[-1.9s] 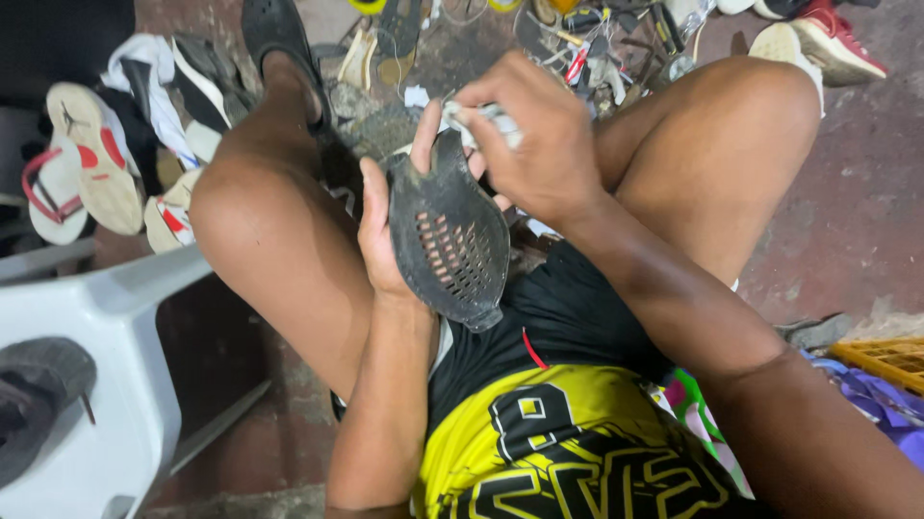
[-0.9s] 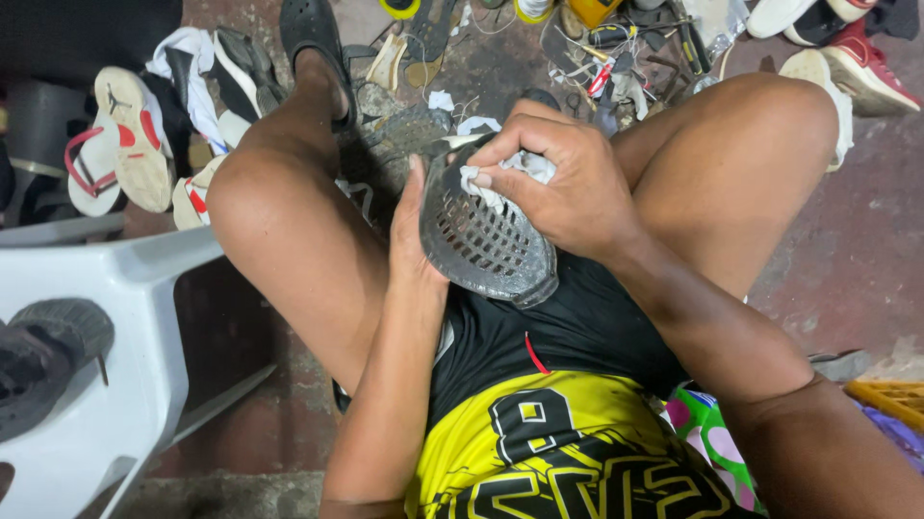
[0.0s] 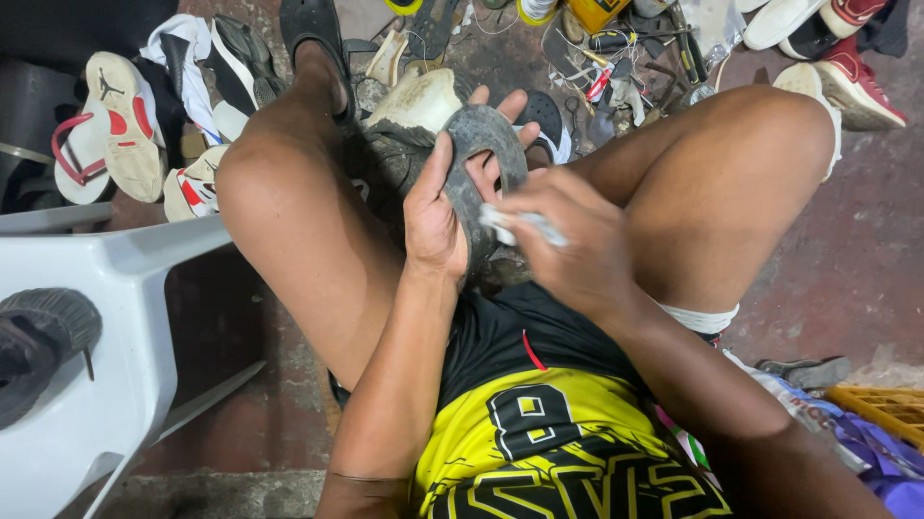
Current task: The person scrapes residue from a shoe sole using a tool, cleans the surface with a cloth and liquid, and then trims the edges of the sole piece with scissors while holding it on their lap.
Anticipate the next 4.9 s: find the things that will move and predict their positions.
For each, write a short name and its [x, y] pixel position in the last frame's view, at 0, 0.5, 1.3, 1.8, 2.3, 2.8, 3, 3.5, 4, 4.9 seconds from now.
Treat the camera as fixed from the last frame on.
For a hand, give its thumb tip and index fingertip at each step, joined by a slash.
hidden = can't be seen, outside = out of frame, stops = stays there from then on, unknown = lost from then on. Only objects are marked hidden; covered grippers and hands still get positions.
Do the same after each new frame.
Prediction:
black rubber shoe sole with attached white midsole: [469, 180] [477, 158] [451, 169] [449, 194] [453, 196] [441, 168] [443, 162] [431, 165] [448, 178] [470, 181]
small white cloth: [517, 223] [440, 182] [432, 212] [469, 225] [468, 175] [458, 224] [480, 152] [455, 174] [483, 140] [536, 127]
left hand: [437, 132]/[484, 88] [373, 145]/[499, 98] [357, 149]/[460, 86] [356, 139]/[437, 83] [368, 139]/[449, 87] [504, 199]/[498, 136] [514, 214]/[512, 172] [517, 217]/[513, 180] [510, 218]/[507, 195] [503, 223]/[498, 141]
right hand: [508, 219]/[506, 203] [444, 183]/[447, 173] [442, 202]/[441, 171] [472, 233]/[472, 224] [469, 183]/[474, 171] [463, 206]/[460, 195] [477, 155]/[476, 145] [473, 174]/[481, 164] [490, 125]/[494, 113] [543, 128]/[545, 118]

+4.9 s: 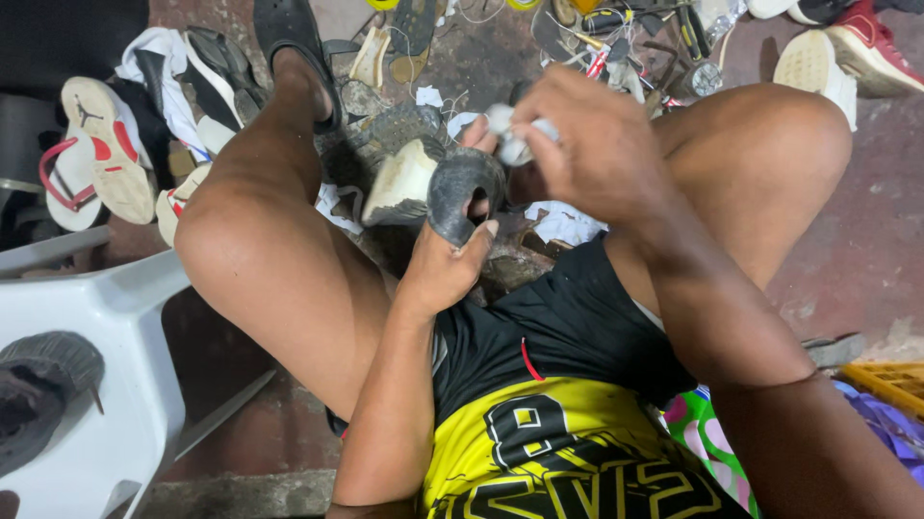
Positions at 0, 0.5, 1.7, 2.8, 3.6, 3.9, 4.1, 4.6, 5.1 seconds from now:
black rubber shoe sole with attached white midsole: [450, 190] [442, 186] [455, 155] [491, 147] [481, 175] [474, 174] stops
dark metal scissors: hidden hidden [582, 125] [699, 111] [627, 98] [549, 94] [550, 100] [598, 110] [596, 110]
left hand: [488, 231]/[476, 147] [445, 178]/[452, 124] [478, 215]/[472, 167] [508, 145]/[499, 99] [513, 211]/[410, 101] [512, 222]/[446, 120] stops
right hand: [521, 133]/[523, 124] [809, 43]/[798, 61] [574, 132]/[595, 121] [694, 110]/[688, 107] [596, 120]/[645, 98] [519, 121]/[555, 89] [518, 128]/[542, 96] [538, 155]/[569, 127] [532, 147]/[562, 125]

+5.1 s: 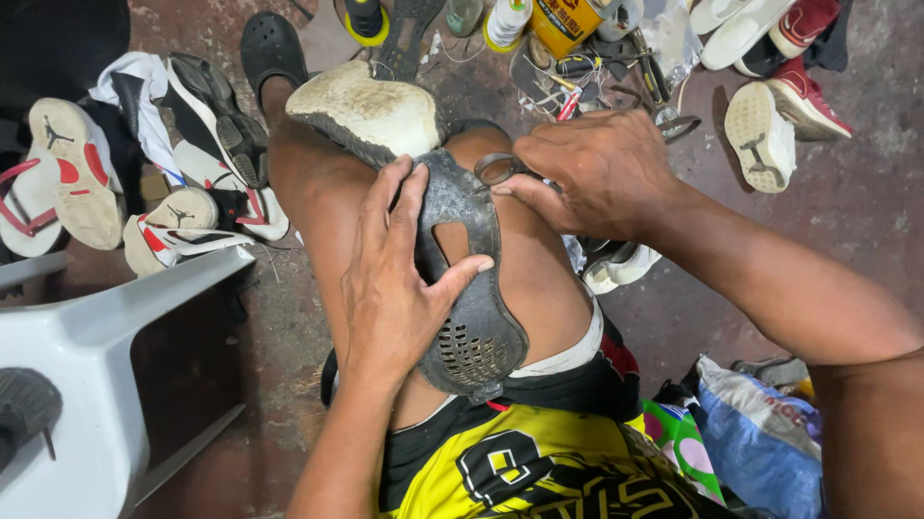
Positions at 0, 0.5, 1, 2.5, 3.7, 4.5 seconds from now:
dark metal scissors: [570, 156] [573, 162] [564, 154] [594, 171] [606, 179] [598, 177]
left hand: [488, 268]/[418, 167] [490, 272]/[421, 168] [486, 267]/[415, 162] [483, 268]/[462, 213] [477, 267]/[462, 199] [478, 265]/[458, 220]
right hand: [506, 191]/[537, 169] [509, 199]/[541, 177] [490, 183]/[535, 165] [534, 200]/[591, 192] [548, 207]/[613, 198] [534, 205]/[591, 192]

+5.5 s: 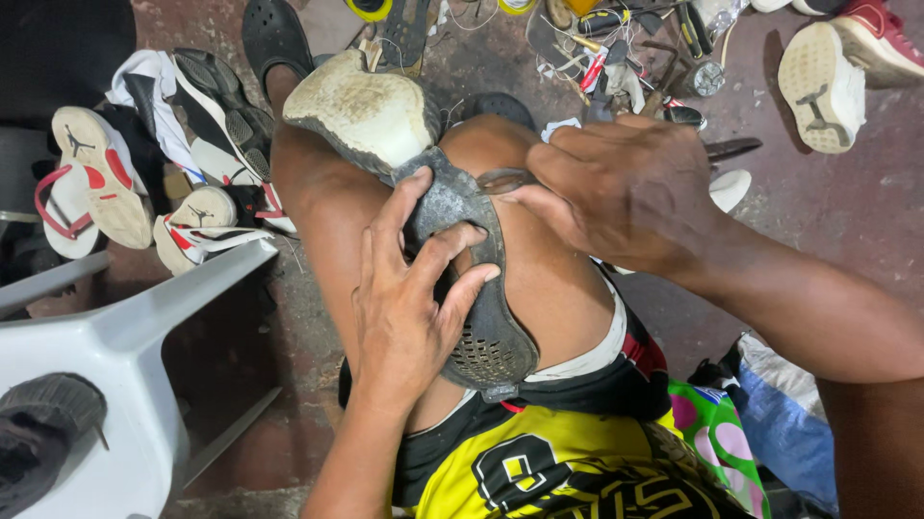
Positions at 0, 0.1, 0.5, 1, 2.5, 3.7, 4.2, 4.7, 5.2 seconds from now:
black rubber shoe sole with attached white midsole: [442, 211] [440, 206] [441, 204] [448, 205] [452, 202] [446, 297] [421, 377] [428, 375] [450, 314]
dark metal scissors: [599, 167] [606, 177] [612, 178] [621, 151] [543, 132] [496, 235] [451, 271] [429, 283] [565, 257]
left hand: [491, 268]/[470, 238] [489, 273]/[466, 240] [492, 274]/[467, 239] [496, 267]/[478, 180] [433, 210]/[381, 172] [407, 259]/[428, 264] [374, 308]/[409, 320] [384, 303]/[415, 308] [444, 303]/[467, 305]
right hand: [511, 200]/[561, 179] [519, 203]/[566, 185] [524, 212]/[577, 195] [561, 183]/[622, 165] [503, 177]/[504, 138] [471, 290]/[447, 252] [433, 318]/[400, 309] [432, 320]/[419, 292] [513, 325]/[514, 244]

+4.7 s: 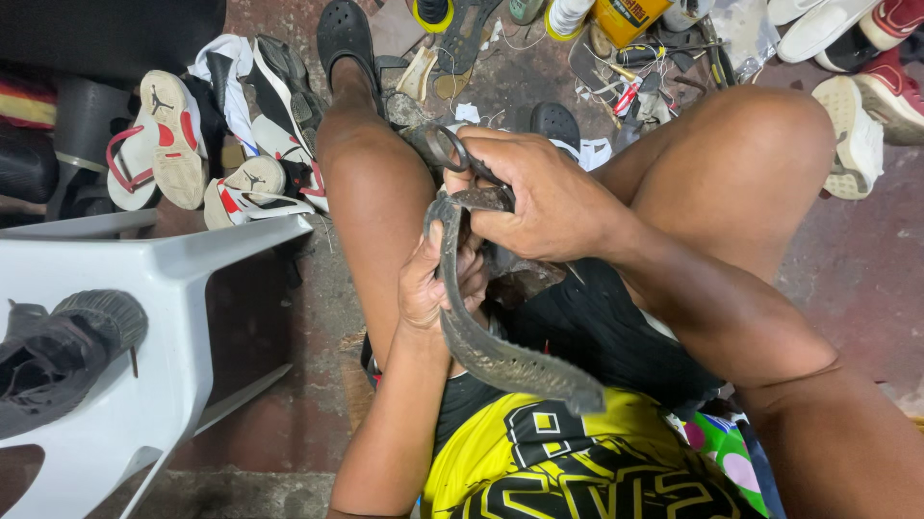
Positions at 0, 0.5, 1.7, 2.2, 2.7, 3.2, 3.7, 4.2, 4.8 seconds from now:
black rubber shoe sole with attached white midsole: [459, 296] [488, 224] [521, 192] [497, 187] [493, 185] [496, 198] [507, 194] [511, 191] [514, 187]
dark metal scissors: [479, 180] [591, 134] [736, 186] [659, 157] [631, 139] [654, 132] [666, 118] [623, 91] [626, 107]
left hand: [431, 225]/[455, 235] [486, 210]/[503, 222] [548, 220]/[543, 236] [524, 232]/[522, 243] [499, 208]/[517, 203] [498, 176]/[496, 168] [532, 208]/[475, 179] [543, 213]/[489, 140] [543, 215]/[493, 139]
right hand: [477, 216]/[472, 184] [547, 192]/[554, 127] [672, 198]/[697, 173] [575, 187]/[603, 168] [560, 170]/[575, 155] [582, 151]/[607, 127] [591, 151]/[621, 118] [548, 142]/[551, 92] [565, 150]/[570, 109]

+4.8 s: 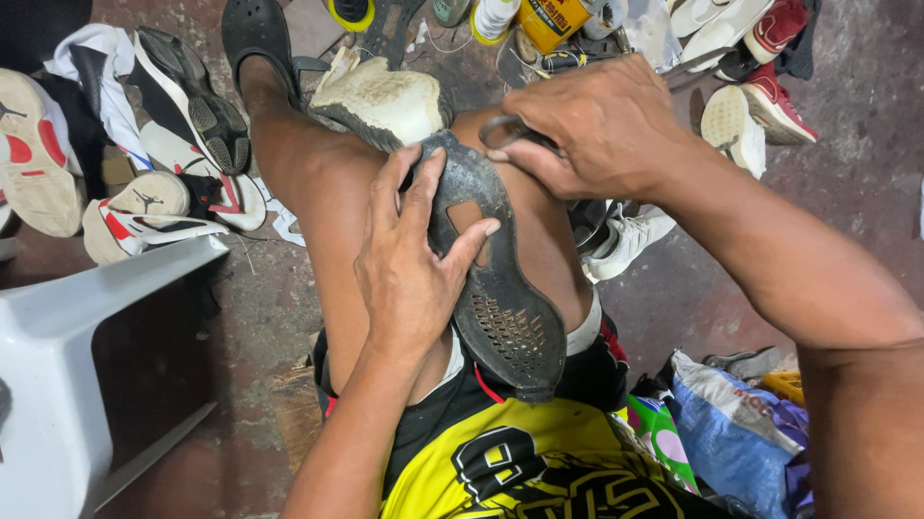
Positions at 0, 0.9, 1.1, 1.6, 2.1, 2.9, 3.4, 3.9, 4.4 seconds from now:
dark metal scissors: [570, 115] [571, 130] [557, 117] [575, 131] [579, 128] [594, 164] [597, 178] [605, 185] [605, 185]
left hand: [494, 229]/[436, 152] [492, 229]/[432, 151] [494, 227]/[434, 151] [492, 227]/[433, 149] [491, 229]/[431, 155] [490, 236]/[432, 158] [488, 234]/[433, 156] [491, 238]/[434, 153] [506, 250]/[430, 151]
right hand: [511, 160]/[514, 117] [501, 163]/[503, 126] [487, 153]/[514, 115] [499, 154]/[512, 125] [498, 160]/[517, 128] [506, 197]/[525, 171] [518, 208]/[541, 188] [520, 210]/[552, 192] [516, 209]/[555, 196]

